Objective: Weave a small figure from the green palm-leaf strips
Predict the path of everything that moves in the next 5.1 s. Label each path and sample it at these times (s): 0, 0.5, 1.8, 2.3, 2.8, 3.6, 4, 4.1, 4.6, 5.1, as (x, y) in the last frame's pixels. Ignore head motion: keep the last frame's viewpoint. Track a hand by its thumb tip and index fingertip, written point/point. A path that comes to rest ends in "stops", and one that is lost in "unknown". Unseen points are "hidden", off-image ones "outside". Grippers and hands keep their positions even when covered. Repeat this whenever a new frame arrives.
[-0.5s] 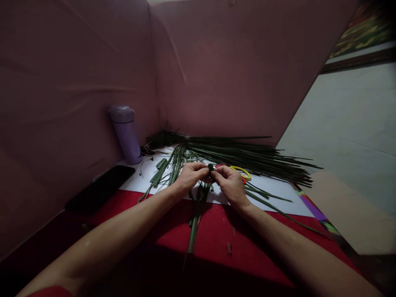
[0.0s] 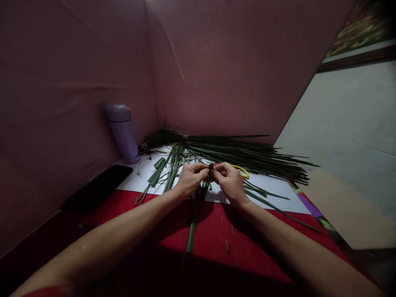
small woven green palm-leaf figure: (211, 170) (209, 171) (203, 182) (200, 170) (198, 168) stops
scissors with red and yellow handles: (238, 172) (238, 172) (238, 172) (232, 169) (230, 156) (211, 178) stops
left hand: (211, 171)/(214, 174) (210, 165)/(210, 170) (207, 181)/(204, 183) (205, 170)/(202, 169) (202, 165)/(200, 163) (197, 159)/(195, 157) (198, 160)/(196, 159) stops
right hand: (211, 170)/(213, 171) (212, 168)/(212, 173) (213, 180)/(205, 182) (236, 169)/(233, 168) (232, 162)/(236, 152) (203, 178)/(208, 179) (202, 177)/(209, 181) stops

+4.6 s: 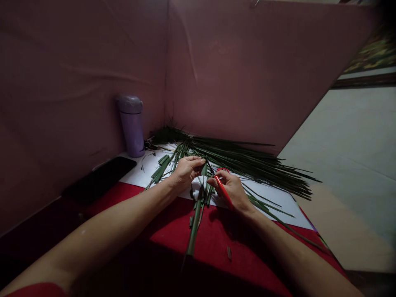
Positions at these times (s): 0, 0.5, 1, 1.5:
scissors with red and yellow handles: (218, 181) (219, 182) (240, 171) (248, 180)
right hand: (209, 179)/(212, 184) (208, 180)/(213, 185) (243, 171)/(244, 168) (215, 180)/(210, 169)

